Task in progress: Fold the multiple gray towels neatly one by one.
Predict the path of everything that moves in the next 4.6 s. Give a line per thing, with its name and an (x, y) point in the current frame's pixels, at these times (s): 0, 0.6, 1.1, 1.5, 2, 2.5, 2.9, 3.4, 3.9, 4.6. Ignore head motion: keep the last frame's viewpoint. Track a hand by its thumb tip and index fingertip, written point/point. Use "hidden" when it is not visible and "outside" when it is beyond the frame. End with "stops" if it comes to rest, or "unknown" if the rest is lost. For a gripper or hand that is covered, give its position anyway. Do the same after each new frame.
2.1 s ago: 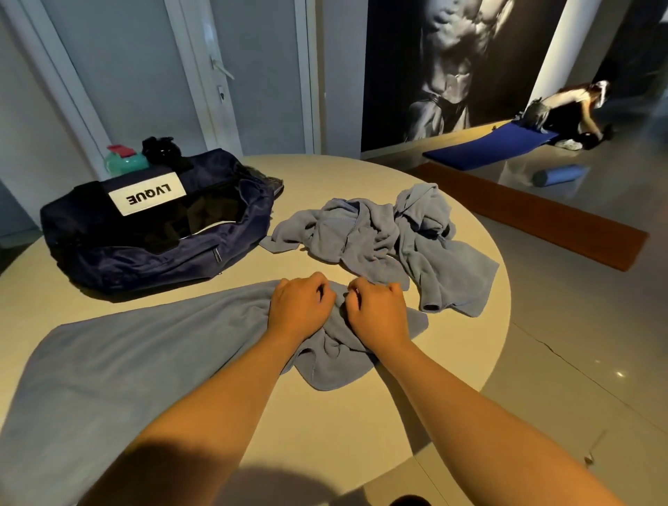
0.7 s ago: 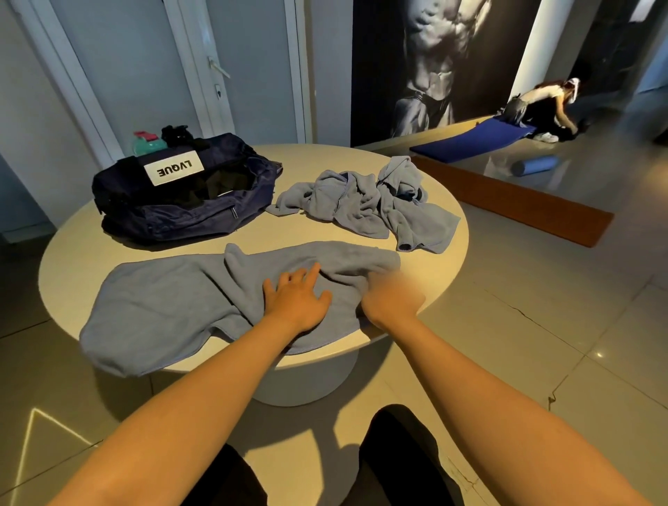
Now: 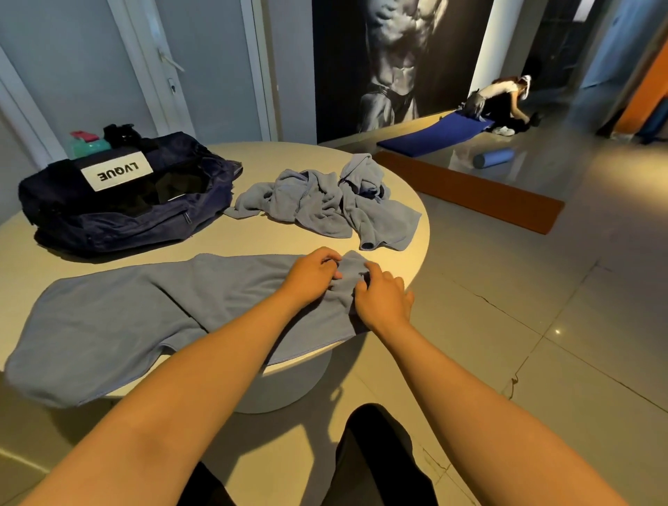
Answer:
gray towel: (198, 308) (216, 301) (237, 306) (228, 303) (219, 313) (238, 308) (225, 310) (205, 308) (186, 317) (245, 294)
left hand: (331, 265)/(341, 263) (324, 256)/(317, 247) (225, 271)/(236, 267) (198, 308)/(194, 284) (173, 354)/(185, 318) (236, 315)/(220, 291) (322, 306)/(309, 279) (259, 238)/(277, 243) (170, 280)/(173, 278) (210, 299)/(207, 274)
right hand: (366, 280)/(366, 267) (340, 271)/(338, 261) (297, 288)/(295, 276) (214, 318)/(223, 307) (200, 331)/(211, 316) (288, 296)/(294, 286) (350, 289)/(353, 284) (275, 268)/(252, 248) (261, 302)/(261, 287) (283, 278)/(285, 268)

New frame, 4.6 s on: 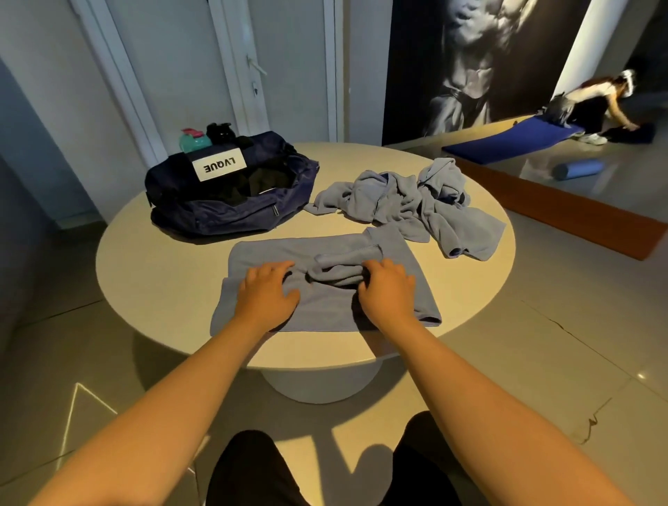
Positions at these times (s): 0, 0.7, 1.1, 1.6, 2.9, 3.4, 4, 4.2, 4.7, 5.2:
left hand: (294, 287)/(292, 264) (291, 281)/(295, 265) (265, 304)/(263, 277) (257, 298)/(256, 298) (239, 298)/(249, 292) (262, 285)/(275, 274) (271, 283)/(274, 262) (248, 281)/(237, 265) (247, 269)/(256, 255) (245, 270)/(246, 261)
right hand: (364, 275)/(366, 266) (336, 296)/(337, 281) (303, 303)/(299, 289) (289, 318)/(287, 315) (284, 332)/(287, 318) (306, 285)/(310, 265) (298, 290)/(303, 266) (296, 291)/(305, 262) (291, 273)/(304, 266) (291, 251)/(289, 253)

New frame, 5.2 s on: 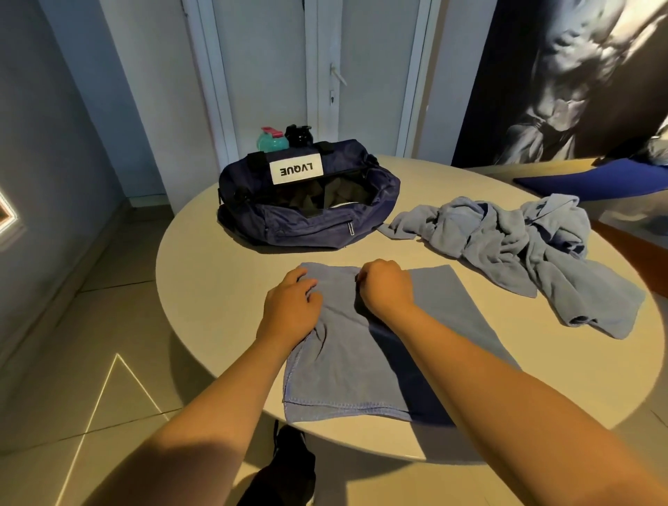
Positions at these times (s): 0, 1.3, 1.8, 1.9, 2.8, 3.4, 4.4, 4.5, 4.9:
gray towel: (391, 339) (400, 334) (406, 342) (406, 345) (406, 352) (404, 359) (403, 352) (405, 354) (411, 357)
left hand: (313, 291)/(313, 279) (302, 289)/(309, 275) (312, 338)/(317, 331) (302, 342)/(313, 327) (313, 399)/(317, 387) (310, 398)/(306, 405) (470, 421)/(472, 406) (469, 416)/(470, 414) (474, 423)/(476, 422)
right hand: (367, 278)/(363, 278) (328, 310)/(332, 292) (347, 362)/(335, 352) (351, 365)/(337, 356) (350, 405)/(344, 389) (348, 397)/(342, 398) (505, 398)/(502, 389) (512, 394)/(507, 393) (497, 404)/(494, 391)

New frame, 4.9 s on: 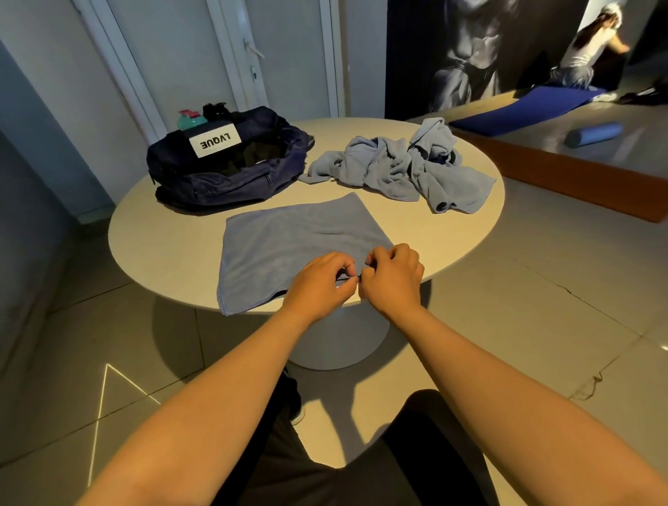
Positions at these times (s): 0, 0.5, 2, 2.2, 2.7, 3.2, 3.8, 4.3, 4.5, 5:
gray towel: (307, 249) (295, 253) (280, 233) (301, 234) (324, 246) (319, 250) (329, 248) (324, 248) (318, 249) (316, 245)
left hand: (354, 280)/(353, 277) (330, 236)/(336, 239) (312, 205)/(316, 191) (319, 219)/(322, 205) (317, 265)/(313, 247) (320, 243)/(321, 232) (332, 222)/(332, 208) (318, 224)/(319, 211) (319, 234)/(320, 217) (354, 212)/(352, 201)
right hand: (371, 267)/(372, 261) (358, 247)/(348, 242) (309, 225)/(333, 198) (374, 237)/(382, 201) (347, 254)/(349, 252) (343, 222)/(344, 213) (349, 214)/(360, 203) (338, 219)/(354, 206) (353, 206)/(370, 194) (365, 218)/(377, 207)

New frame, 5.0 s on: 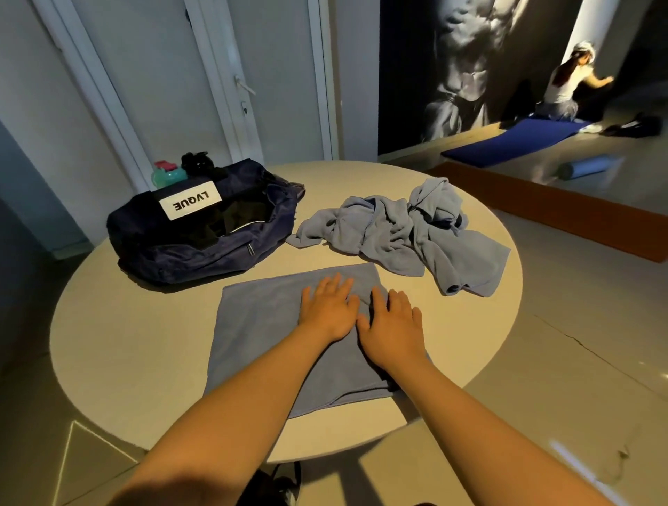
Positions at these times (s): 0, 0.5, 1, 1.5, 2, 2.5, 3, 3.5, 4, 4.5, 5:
gray towel: (306, 336) (311, 337) (311, 341) (310, 348) (304, 357) (273, 368) (275, 349) (274, 336) (273, 333) stops
left hand: (351, 294)/(348, 276) (358, 295)/(364, 282) (372, 340)/(371, 319) (374, 384)/(375, 353) (333, 377)/(340, 370) (291, 368)/(292, 340) (231, 382)/(228, 346) (245, 364)/(246, 345) (228, 368)/(235, 349) (242, 364)/(247, 339) (250, 324)/(262, 323)
right hand: (364, 308)/(378, 288) (369, 321)/(376, 318) (388, 355)/(392, 352) (390, 373)/(386, 359) (393, 365)/(395, 351) (325, 353)/(314, 327) (292, 382)/(275, 357) (281, 374)/(272, 354) (274, 384)/(260, 370) (285, 338)/(298, 311) (284, 341)/(295, 331)

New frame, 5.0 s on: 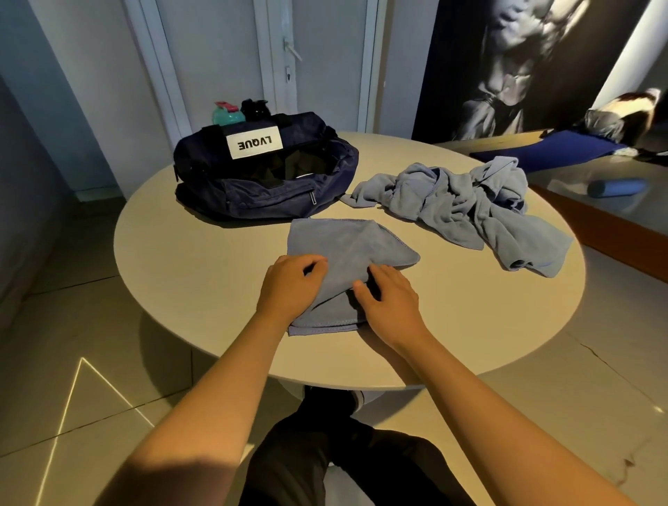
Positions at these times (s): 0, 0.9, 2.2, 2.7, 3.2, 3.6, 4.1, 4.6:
gray towel: (342, 269) (333, 275) (334, 280) (334, 280) (330, 273) (333, 281) stops
left hand: (322, 259)/(328, 264) (326, 266)/(324, 252) (295, 246)/(286, 219) (309, 250)/(308, 232) (312, 274)/(317, 258) (320, 307)/(325, 295) (316, 311)/(318, 303) (335, 339)/(334, 315)
right hand: (358, 279)/(361, 276) (335, 271)/(320, 232) (315, 251)/(325, 229) (318, 258)/(323, 237) (337, 277)/(338, 270) (353, 292)/(357, 288) (346, 299)/(343, 302) (360, 298)/(352, 292)

